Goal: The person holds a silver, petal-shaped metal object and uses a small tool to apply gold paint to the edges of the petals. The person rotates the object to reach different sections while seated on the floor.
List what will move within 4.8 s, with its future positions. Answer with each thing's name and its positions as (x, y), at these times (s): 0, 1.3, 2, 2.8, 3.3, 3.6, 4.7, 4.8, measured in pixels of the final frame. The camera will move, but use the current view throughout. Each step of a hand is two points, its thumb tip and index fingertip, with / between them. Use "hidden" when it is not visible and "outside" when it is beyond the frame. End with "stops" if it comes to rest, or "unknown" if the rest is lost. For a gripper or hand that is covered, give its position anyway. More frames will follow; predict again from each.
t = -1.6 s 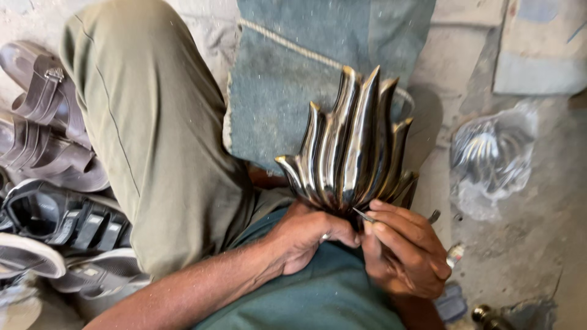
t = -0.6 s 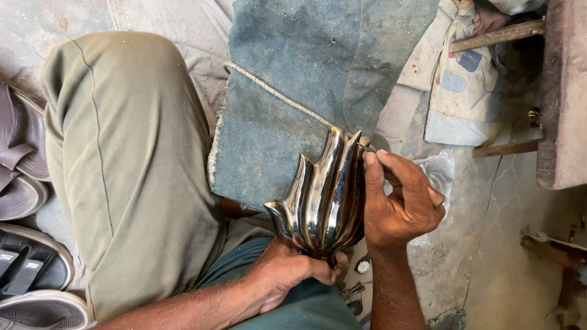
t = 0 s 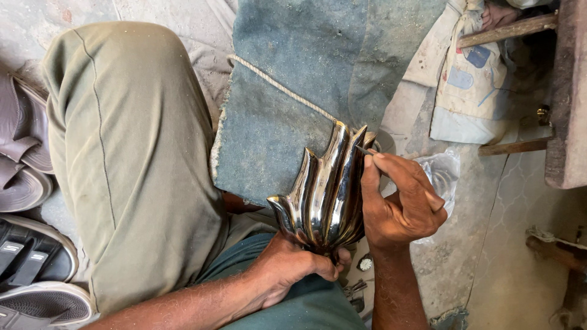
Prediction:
silver lotus-shaped metal vase: (328, 194) (330, 193) (329, 189) (327, 187) (326, 183) (325, 181) (323, 177) (321, 176)
thin wooden-handled metal tool: (372, 154) (371, 171) (368, 174) (358, 195) (353, 209) (351, 221) (343, 235) (342, 236)
left hand: (332, 273)/(341, 247) (337, 272)/(344, 249) (335, 268)/(342, 241) (334, 266)/(340, 240) (333, 264)/(340, 240) (333, 264)/(339, 243) (328, 262)/(333, 243) (327, 262)/(331, 243)
right hand: (369, 161)/(380, 157) (370, 175)/(384, 170) (365, 177)/(378, 171) (357, 199)/(370, 192) (353, 216)/(363, 210) (352, 226)/(363, 222) (342, 239)/(352, 236) (341, 240)/(351, 238)

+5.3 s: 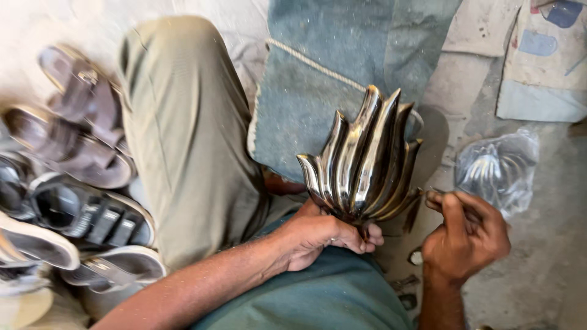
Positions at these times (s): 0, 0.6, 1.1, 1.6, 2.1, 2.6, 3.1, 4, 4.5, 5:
silver lotus-shaped metal vase: (360, 163) (365, 169) (375, 179) (353, 175) (335, 177) (325, 175) stops
thin wooden-handled metal tool: (433, 192) (444, 212) (430, 171) (480, 162) (436, 141) (404, 130) (407, 125) (399, 125) (392, 131) (385, 140)
left hand: (361, 242)/(372, 215) (357, 239)/(362, 216) (364, 249)/(366, 221) (351, 237)/(352, 216) (341, 242)/(341, 232) (326, 241)/(333, 227) (326, 239)/(334, 225) (321, 238)/(328, 225) (323, 241)/(331, 228) (324, 243)/(332, 230)
right hand: (449, 196)/(454, 194) (436, 199)/(442, 197) (439, 176)/(445, 174) (497, 162)/(510, 155) (425, 142)/(442, 129) (395, 130)/(408, 119) (402, 126)/(409, 120) (393, 127)/(400, 121) (393, 137)/(398, 131) (393, 144)/(398, 137)

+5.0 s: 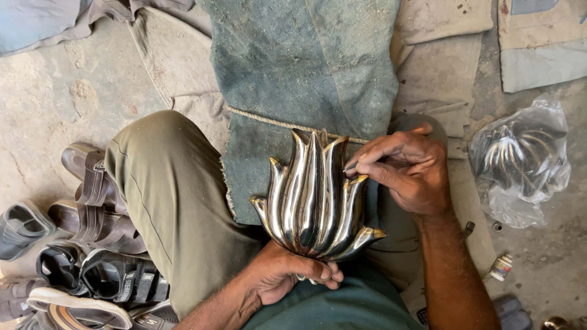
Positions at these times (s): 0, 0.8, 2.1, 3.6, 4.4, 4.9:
thin wooden-handled metal tool: (358, 164) (364, 147) (389, 173) (385, 184) (381, 193) (411, 205)
left hand: (322, 273)/(331, 256) (324, 266)/(333, 251) (330, 265)/(336, 253) (329, 264)/(334, 253) (329, 263)/(337, 250) (338, 260)/(345, 249)
right hand: (367, 167)/(369, 159) (364, 152)/(365, 144) (392, 176)/(400, 169) (383, 186)/(392, 178) (383, 194)/(389, 189) (408, 205)/(420, 201)

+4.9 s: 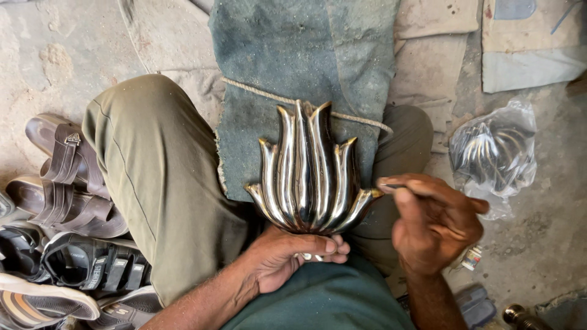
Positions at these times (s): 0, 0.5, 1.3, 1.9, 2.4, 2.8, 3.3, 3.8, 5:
silver lotus-shaped metal vase: (307, 176) (312, 177) (315, 192) (314, 205) (316, 204) (316, 204) (316, 203) (322, 195) (320, 199)
thin wooden-handled metal tool: (404, 187) (392, 177) (376, 171) (354, 174) (357, 168) (361, 170) (354, 171) (413, 153) (383, 156)
left hand: (329, 244)/(335, 234) (309, 226)/(317, 214) (317, 145)/(294, 133) (289, 174)/(281, 178) (294, 174)/(286, 175) (297, 171)/(286, 174) (299, 171)/(286, 172) (319, 145)/(306, 136) (328, 142)/(318, 124)
right hand: (400, 188)/(413, 182) (379, 176)/(393, 164) (379, 177)/(391, 171) (355, 176)/(365, 166) (355, 168)/(364, 157) (358, 169)/(366, 160) (354, 173)/(361, 167) (395, 161)/(416, 141) (375, 157)/(382, 146)

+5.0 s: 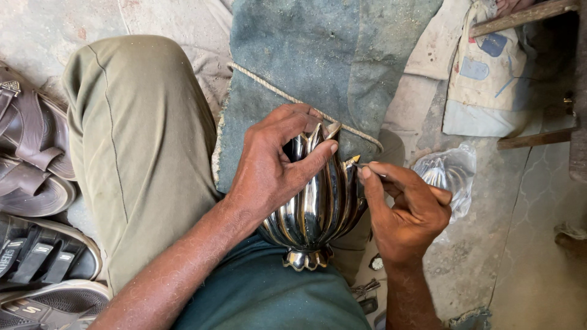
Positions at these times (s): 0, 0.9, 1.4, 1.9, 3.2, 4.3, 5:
thin wooden-handled metal tool: (374, 171) (367, 173) (364, 184) (364, 204) (362, 214) (356, 218) (346, 233)
left hand: (332, 148)/(323, 130) (330, 148)/(321, 126) (329, 146)/(318, 128) (327, 145)/(317, 129) (328, 142)/(315, 127) (324, 139)/(312, 130) (318, 139)/(304, 129)
right hand: (366, 170)/(376, 161) (363, 178)/(371, 168) (364, 190)/(371, 182) (362, 211)/(372, 203) (360, 216)/(371, 214) (353, 220)/(366, 218) (342, 234)/(355, 235)

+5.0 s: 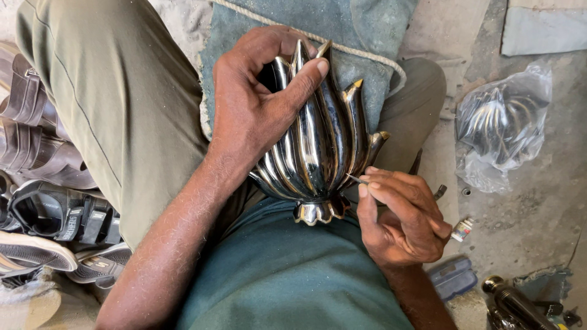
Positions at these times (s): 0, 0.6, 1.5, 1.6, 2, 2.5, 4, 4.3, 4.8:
thin wooden-handled metal tool: (365, 182) (356, 193) (392, 139) (388, 117) (384, 104) (383, 102) (385, 137) (384, 136) (386, 149)
left hand: (318, 68)/(301, 59) (318, 66)/(304, 62) (317, 71)/(306, 61) (319, 72)/(307, 62) (325, 77)/(315, 62) (326, 75)/(314, 60) stops
right hand: (362, 184)/(375, 183) (354, 196)/(366, 193) (387, 143)/(402, 135) (386, 120)/(397, 109) (384, 109)/(398, 93) (382, 109)/(396, 93) (385, 144)/(399, 135) (383, 143)/(398, 135) (384, 155)/(398, 148)

